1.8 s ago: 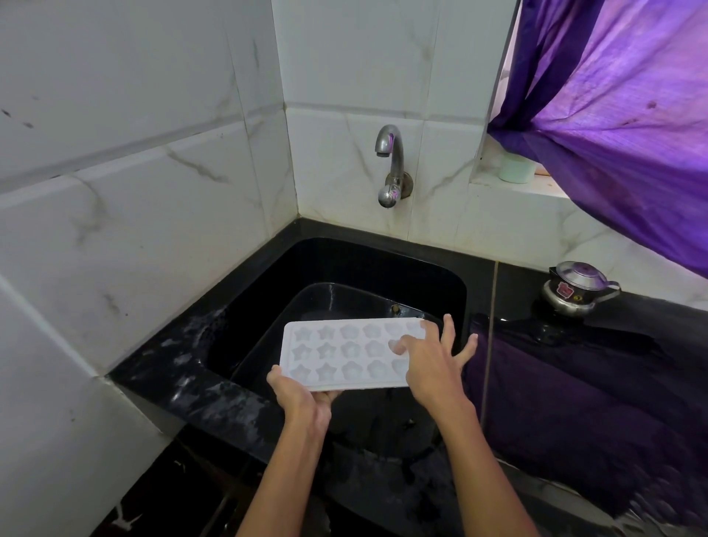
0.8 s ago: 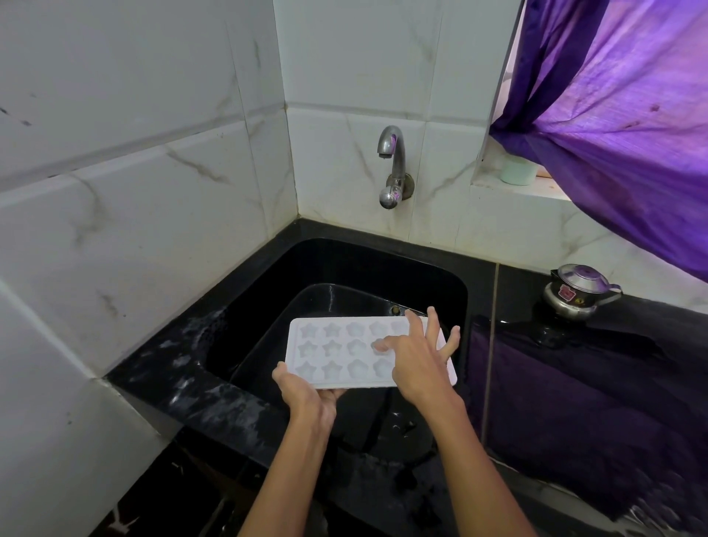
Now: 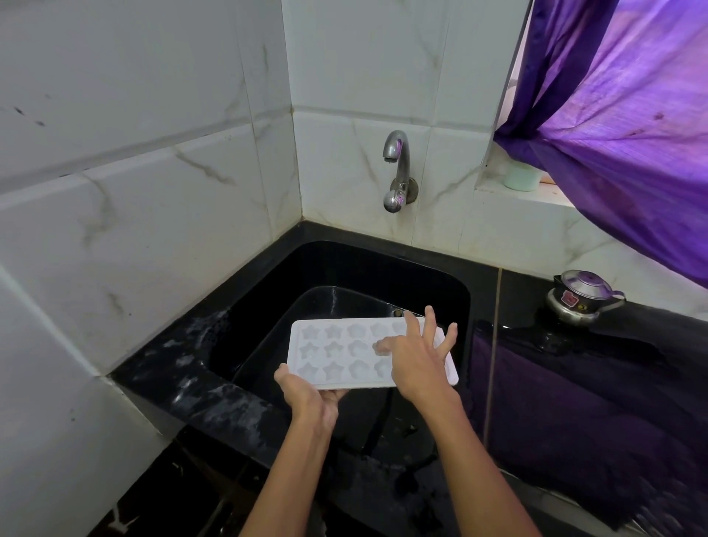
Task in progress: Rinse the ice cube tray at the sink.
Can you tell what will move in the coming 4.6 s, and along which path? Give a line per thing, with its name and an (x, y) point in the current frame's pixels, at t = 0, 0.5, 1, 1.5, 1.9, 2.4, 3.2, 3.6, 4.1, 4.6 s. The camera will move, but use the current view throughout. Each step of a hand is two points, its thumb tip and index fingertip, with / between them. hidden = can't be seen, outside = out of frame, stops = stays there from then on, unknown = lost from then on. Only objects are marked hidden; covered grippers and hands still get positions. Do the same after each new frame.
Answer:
right hand: (417, 364)/(376, 340) (415, 363)/(373, 341) (395, 358)/(355, 336) (386, 356)/(350, 337) (386, 362)/(350, 338) (388, 363)/(353, 336) (343, 354)/(327, 341) (342, 353)/(324, 341) (317, 354)/(301, 338) (313, 347)/(308, 337)

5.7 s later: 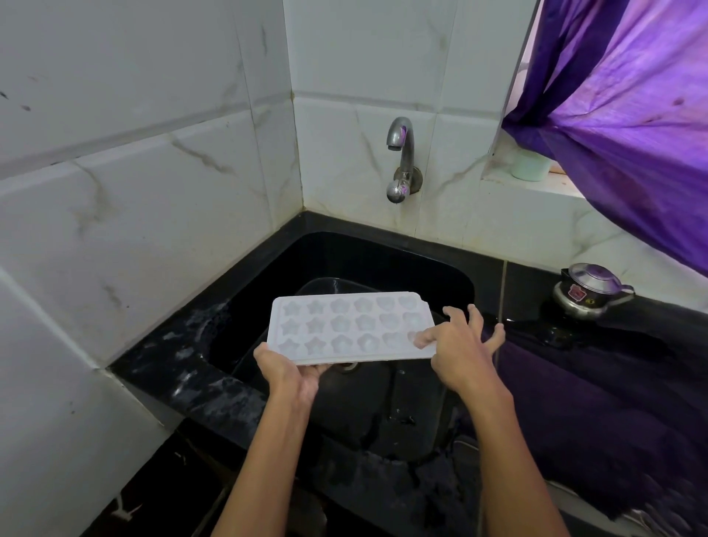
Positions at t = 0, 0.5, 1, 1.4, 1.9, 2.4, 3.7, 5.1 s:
white ice cube tray: (352, 327) (357, 328) (355, 329) (362, 330) (376, 341) (392, 349) (377, 341) (376, 335)
left hand: (275, 343)/(302, 316) (282, 344)/(308, 319) (279, 346)/(305, 319) (287, 347)/(314, 321) (298, 362)/(324, 332) (315, 377)/(338, 345) (303, 365)/(327, 335) (301, 346)/(329, 325)
right hand: (452, 353)/(411, 330) (452, 359)/(418, 339) (449, 359)/(415, 344) (436, 352)/(401, 332) (458, 375)/(410, 347) (483, 382)/(433, 359) (454, 359)/(419, 356) (424, 369)/(385, 345)

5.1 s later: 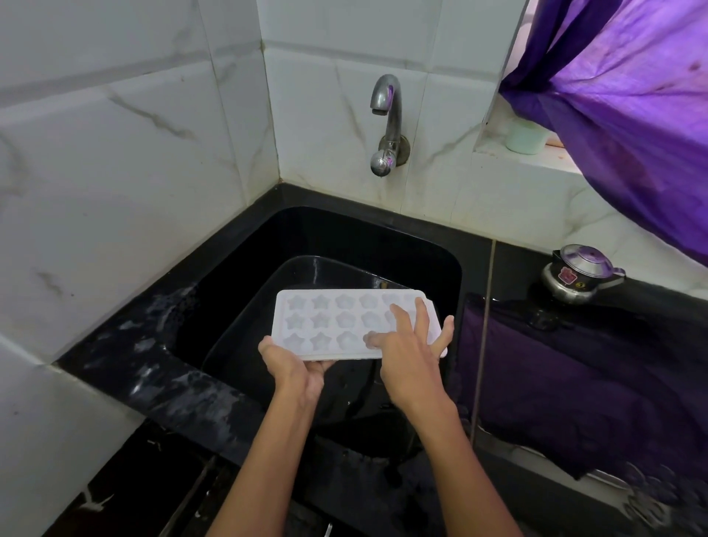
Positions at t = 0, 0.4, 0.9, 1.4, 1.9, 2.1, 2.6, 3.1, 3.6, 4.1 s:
white ice cube tray: (357, 323) (358, 321) (360, 321) (368, 321) (364, 321) (367, 319) (371, 318) stops
left hand: (275, 337)/(307, 313) (274, 336)/(306, 312) (279, 337)/(308, 312) (285, 335)/(316, 314) (284, 335)/(315, 313) (285, 332)/(317, 311) (291, 331)/(320, 310) (295, 328)/(324, 307) (292, 330)/(321, 309) (293, 327)/(329, 312)
right hand: (408, 362)/(367, 336) (409, 360)/(367, 336) (410, 353)/(370, 333) (389, 352)/(349, 331) (390, 349)/(350, 333) (386, 349)/(350, 332) (362, 346)/(333, 325) (350, 342)/(332, 326) (355, 340)/(335, 324) (315, 343)/(306, 332)

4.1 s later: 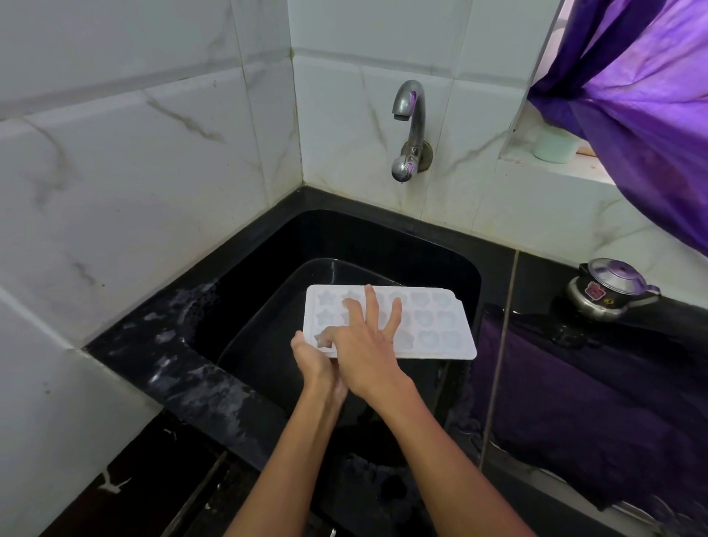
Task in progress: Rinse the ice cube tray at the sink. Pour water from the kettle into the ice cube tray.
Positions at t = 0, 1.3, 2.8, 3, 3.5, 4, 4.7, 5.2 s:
white ice cube tray: (387, 321) (387, 325) (396, 336) (397, 319) (402, 326) (497, 348) (647, 425) (641, 433)
left hand: (305, 328)/(342, 315) (306, 328)/(326, 325) (356, 365)/(362, 373) (357, 363)/(364, 371) (347, 354)/(356, 363) (391, 344)/(384, 353) (531, 387)/(525, 377) (530, 391)/(521, 378)
right hand: (326, 345)/(318, 334) (459, 314)/(447, 328) (401, 347)/(409, 325) (406, 338)/(416, 307) (425, 340)/(436, 311) (544, 349)/(551, 319) outside outside

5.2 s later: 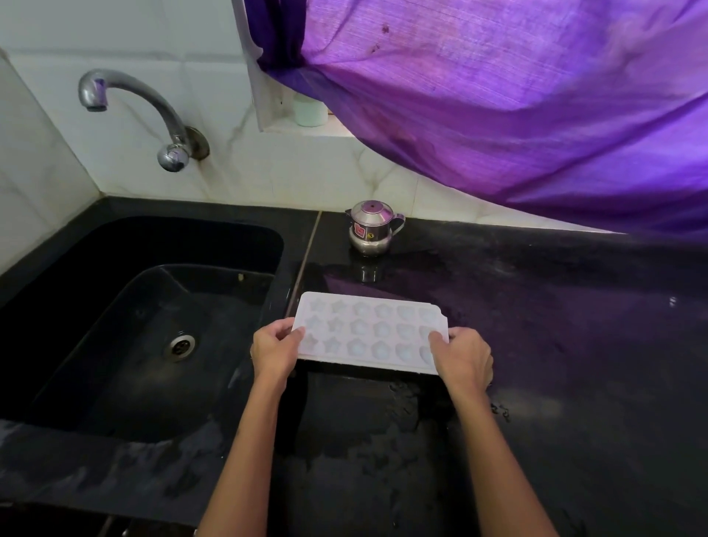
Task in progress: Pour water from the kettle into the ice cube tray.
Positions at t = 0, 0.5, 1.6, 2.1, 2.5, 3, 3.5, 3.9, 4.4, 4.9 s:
small steel kettle: (372, 228) (372, 228) (394, 233) (471, 281) (483, 303) (479, 310) (483, 312) (484, 314) (469, 301) (454, 303)
left hand: (300, 329)/(298, 321) (300, 292)/(288, 285) (362, 265)/(360, 250) (455, 324)/(451, 285) (476, 358)/(467, 309) (483, 368)/(470, 322) (486, 372)/(473, 326) (480, 372)/(472, 327) (462, 364)/(459, 318) (458, 364)/(453, 322)
right hand: (440, 337)/(450, 354) (426, 290)/(442, 286) (409, 228)/(413, 240) (499, 258)/(504, 276) (501, 277)/(512, 289) (490, 285)/(503, 292) (493, 287)/(507, 293) (494, 287)/(510, 297) (482, 276)/(496, 289) (462, 276)/(478, 288)

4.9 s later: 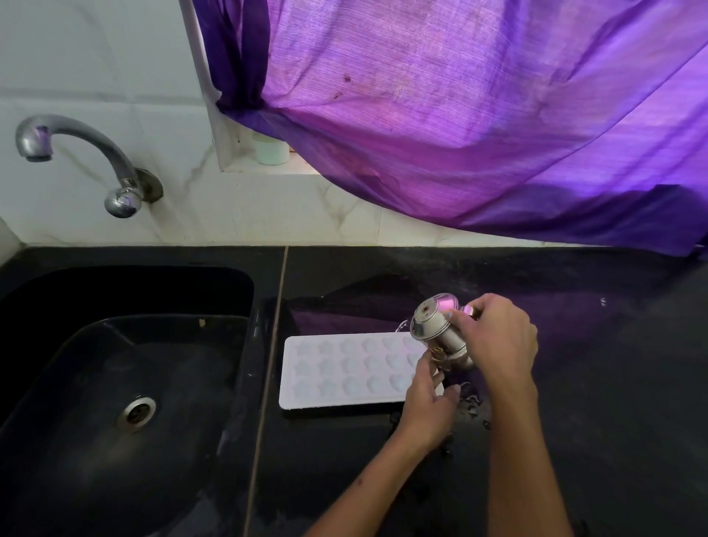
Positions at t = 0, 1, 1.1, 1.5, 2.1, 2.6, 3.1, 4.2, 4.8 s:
small steel kettle: (444, 330) (426, 328) (423, 329) (419, 330) (418, 327) (396, 324) (392, 326) (384, 324) (372, 324)
left hand: (453, 388)/(441, 347) (428, 387)/(415, 342) (426, 387)/(413, 343) (426, 388)/(412, 344) (417, 384)/(404, 339) (400, 378)/(388, 338) (400, 381)/(387, 341) (389, 378)/(376, 337) (383, 377)/(370, 340)
right hand: (449, 305)/(464, 314) (437, 300)/(449, 312) (431, 300)/(444, 309) (425, 300)/(441, 305) (431, 299)/(441, 314) (406, 299)/(415, 303) (399, 299)/(410, 301) (398, 295)/(402, 304) (380, 295)/(389, 295)

